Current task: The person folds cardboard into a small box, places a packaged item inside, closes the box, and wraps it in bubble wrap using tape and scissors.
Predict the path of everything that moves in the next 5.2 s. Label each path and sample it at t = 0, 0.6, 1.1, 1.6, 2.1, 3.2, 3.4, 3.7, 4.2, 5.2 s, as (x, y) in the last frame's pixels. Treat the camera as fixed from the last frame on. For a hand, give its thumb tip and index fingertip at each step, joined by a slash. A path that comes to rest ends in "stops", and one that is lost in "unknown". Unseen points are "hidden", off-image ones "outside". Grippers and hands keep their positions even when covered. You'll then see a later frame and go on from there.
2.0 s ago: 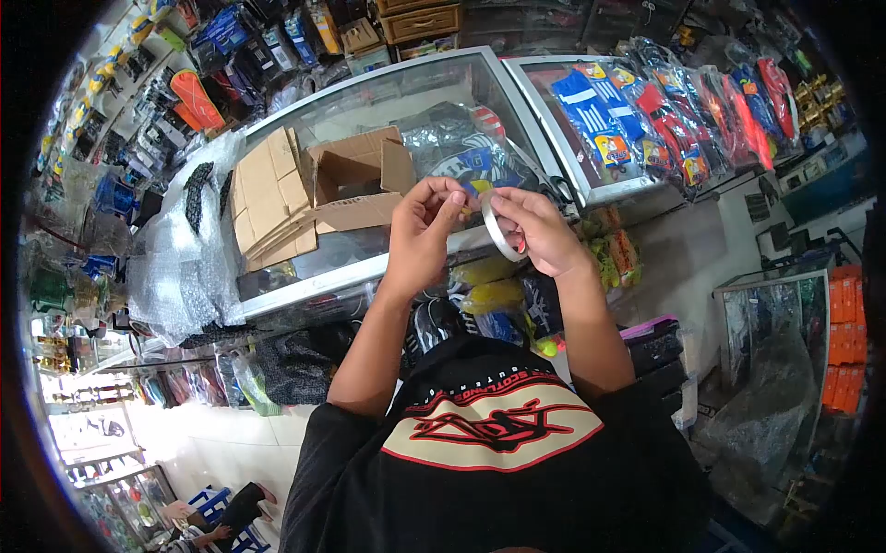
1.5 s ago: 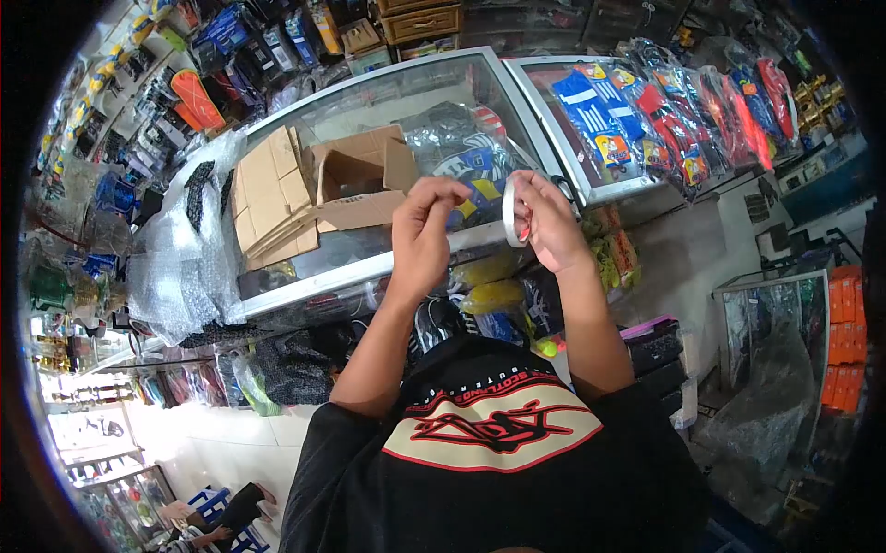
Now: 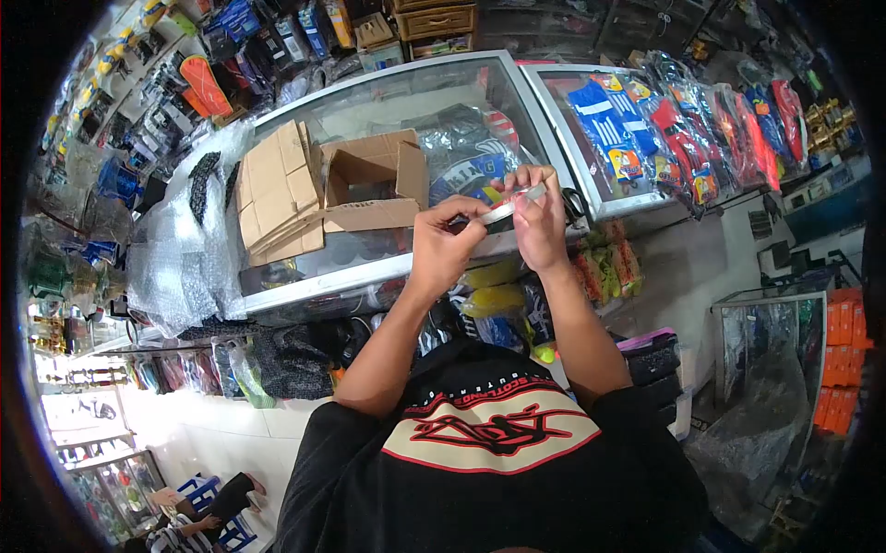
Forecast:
small cardboard box: (372, 182) (372, 182) (372, 182) (372, 182) (372, 182) (392, 194) (378, 196) stops
packet of blue socks with white stripes: (606, 129) (606, 129) (606, 129) (606, 129) (606, 129) (606, 129) (606, 129) (606, 129) (609, 128) (508, 212)
left hand: (486, 221)/(487, 216) (481, 219)/(487, 211) (492, 219)/(489, 203) (489, 220)/(489, 204) (441, 250)/(440, 237) (341, 225)/(302, 193) (450, 251)/(442, 227) (590, 220)/(606, 184) (622, 188)/(632, 155) (488, 194)/(486, 159)
right hand: (513, 199)/(528, 181) (514, 211)/(518, 207) (507, 228)/(512, 214) (508, 234)/(512, 218) (484, 227)/(486, 199) (444, 220)/(440, 156) (480, 218)/(484, 155) (602, 200)/(620, 175) (630, 174)/(655, 160) (525, 234)/(527, 175)

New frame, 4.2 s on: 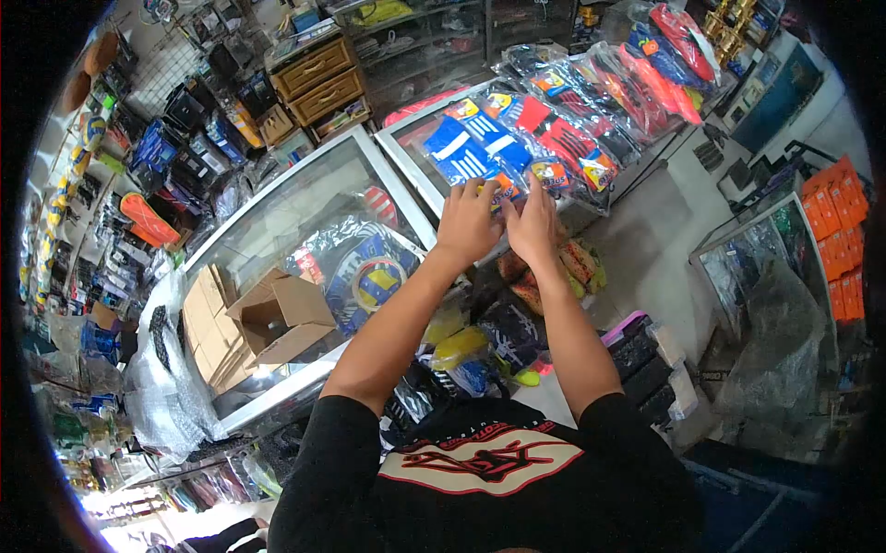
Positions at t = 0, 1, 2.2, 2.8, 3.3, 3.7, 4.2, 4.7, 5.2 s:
small cardboard box: (281, 317) (281, 317) (281, 317) (281, 317) (292, 311) (305, 322) (300, 300) (303, 299) (312, 300)
packet of blue socks with white stripes: (468, 162) (339, 326) (291, 386) (234, 375) (214, 294) (232, 333) (263, 321) (250, 344) (255, 342)
left hand: (499, 218)/(496, 181) (307, 322)/(302, 289) (245, 394)/(289, 342) (241, 400)/(212, 336) (251, 347)/(208, 321) (265, 360)/(237, 343) (266, 364)/(250, 350) (274, 375)/(253, 345) (276, 366)/(272, 339)
right hand: (505, 199)/(527, 172) (352, 341)/(343, 286) (305, 374)/(290, 350) (241, 360)/(239, 301) (221, 285)/(233, 260) (240, 315)/(252, 278) (268, 296)/(293, 283) (280, 313)/(292, 290) (286, 323)/(282, 306)

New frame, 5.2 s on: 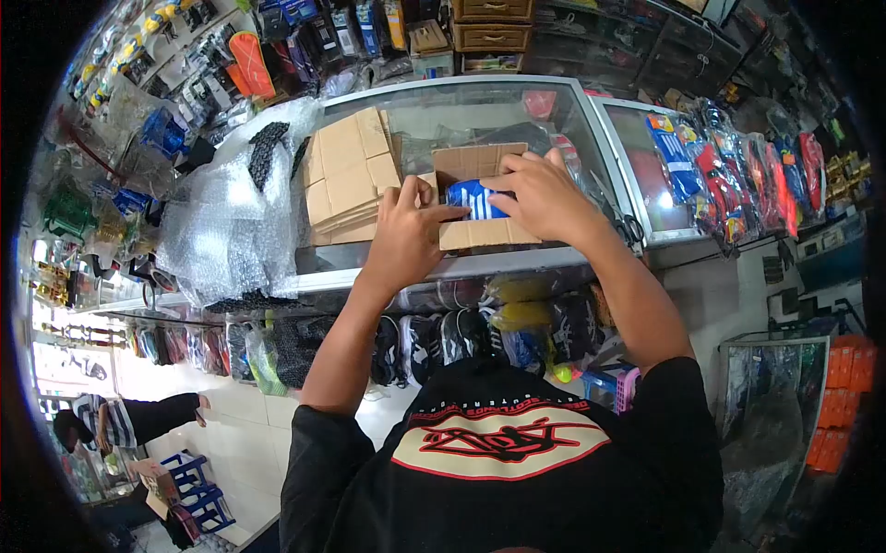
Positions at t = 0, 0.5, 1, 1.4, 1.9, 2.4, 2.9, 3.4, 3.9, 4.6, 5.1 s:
small cardboard box: (480, 199) (480, 193) (482, 193) (479, 194) (481, 193) (478, 199) (481, 191) (482, 186) (483, 181) (487, 197) (494, 190)
left hand: (440, 240)/(461, 210) (447, 230)/(397, 176) (461, 235)/(432, 186) (456, 214)/(445, 192) (459, 201)/(438, 159) (451, 199)/(444, 194) (448, 197)/(436, 161) (453, 227)/(442, 191) (460, 236)/(434, 179) (468, 253)/(433, 191) (474, 240)/(459, 195)
right hand: (492, 202)/(488, 184) (540, 211)/(556, 155) (507, 225)/(533, 178) (515, 209)/(516, 185) (516, 198)/(526, 154) (516, 197)/(514, 184) (519, 212)/(527, 194) (519, 228)/(521, 191) (518, 226)/(521, 202) (527, 244)/(526, 227) (539, 218)/(543, 188)

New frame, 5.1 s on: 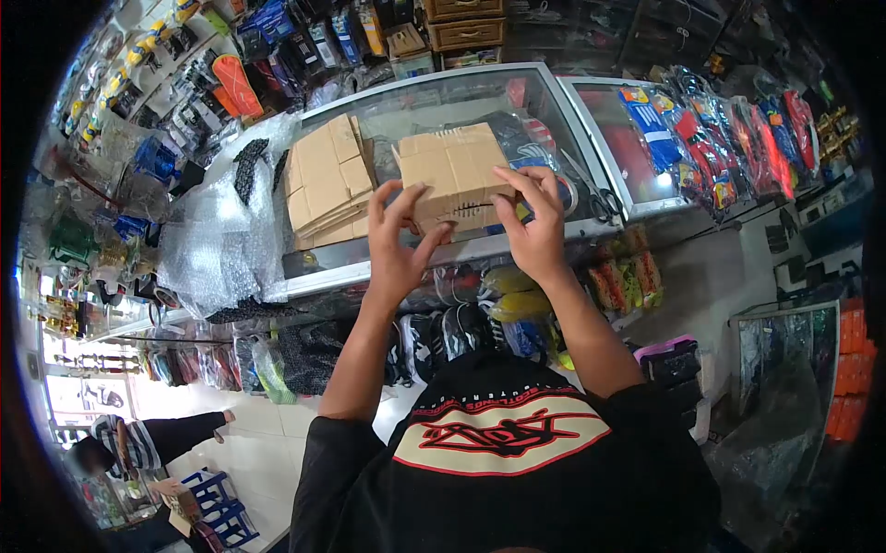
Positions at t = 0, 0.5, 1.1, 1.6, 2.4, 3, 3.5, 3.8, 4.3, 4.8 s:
small cardboard box: (453, 177) (465, 192) (476, 181) (482, 178) (486, 176) (470, 177) stops
left hand: (441, 227)/(419, 186) (466, 237)/(456, 183) (456, 217)/(454, 173) (465, 214)/(470, 180) (472, 209)/(476, 183) (466, 213)/(463, 182) (463, 210)/(467, 169) stops
right hand: (500, 199)/(498, 168) (500, 173)/(503, 148) (587, 194)/(592, 178) (592, 242)/(587, 246) (603, 238)/(600, 240) (488, 212)/(491, 195) (476, 188)/(482, 180) (483, 193)/(493, 180) (487, 179)/(494, 161) (486, 177)/(500, 180)

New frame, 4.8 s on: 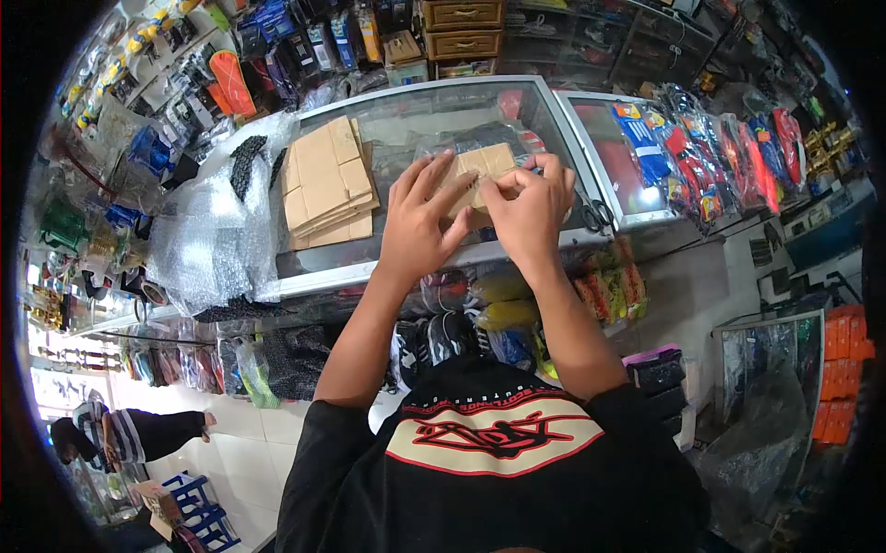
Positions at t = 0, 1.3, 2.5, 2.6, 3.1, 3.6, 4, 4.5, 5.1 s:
small cardboard box: (475, 181) (468, 186) (458, 139) (460, 149) (458, 209) (454, 199) stops
packet of blue socks with white stripes: hidden hidden (447, 144) (447, 144) (447, 144) (447, 144) (447, 144) (438, 136) (428, 83)
left hand: (464, 212)/(471, 175) (433, 187)/(414, 168) (431, 194)/(401, 152) (429, 197)/(402, 163) (424, 254)/(417, 234) (425, 259)/(412, 233) (376, 162)/(373, 148) (422, 148)/(417, 136) (426, 137)/(389, 63)
right hand: (488, 184)/(501, 187) (491, 180)/(512, 156) (483, 187)/(518, 132) (485, 199)/(519, 144) (484, 254)/(513, 206) (491, 242)/(509, 179) (517, 148)/(517, 129) (457, 153)/(452, 122) (459, 109)/(457, 51)

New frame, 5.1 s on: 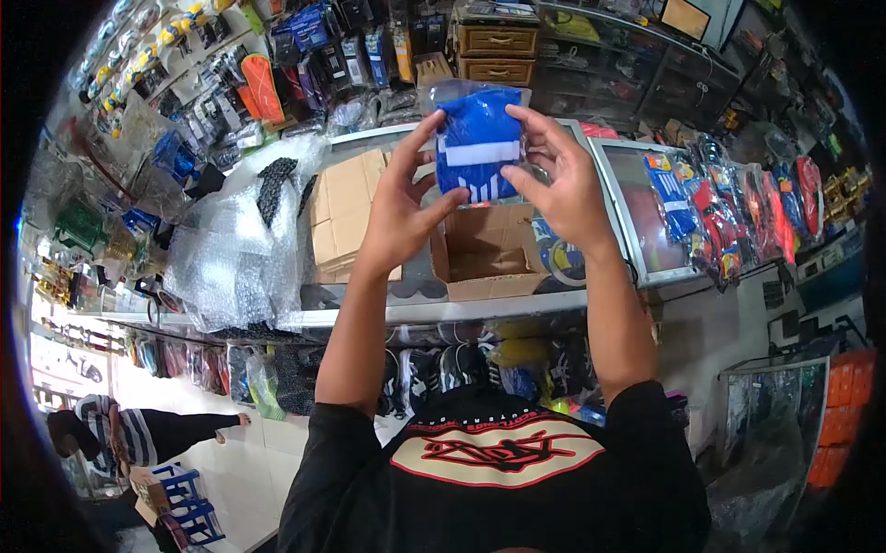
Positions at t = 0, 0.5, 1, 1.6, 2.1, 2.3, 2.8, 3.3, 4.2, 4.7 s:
small cardboard box: (489, 250) (489, 250) (489, 270) (484, 253) (481, 259) (481, 260) (488, 248) (484, 246) (484, 250) (483, 259)
packet of blue socks with white stripes: (478, 145) (498, 217) (479, 235) (481, 261) (476, 264) (480, 264) (499, 264) stops
left hand: (470, 198)/(437, 114) (470, 246)/(467, 183) (452, 268)/(414, 213) (433, 268)/(425, 226) (438, 271)/(430, 228) (440, 270)/(419, 227) (465, 304)/(452, 248) (475, 297)/(478, 251) (471, 269)/(448, 222) (468, 265)/(442, 226)
right hand: (505, 173)/(509, 109) (504, 239)/(511, 186) (491, 245)/(497, 197) (498, 268)/(494, 236) (500, 270)/(497, 248) (500, 265)/(491, 238) (538, 296)/(520, 259) (539, 293)/(520, 271) (523, 263)/(528, 228) (521, 269)/(531, 234)

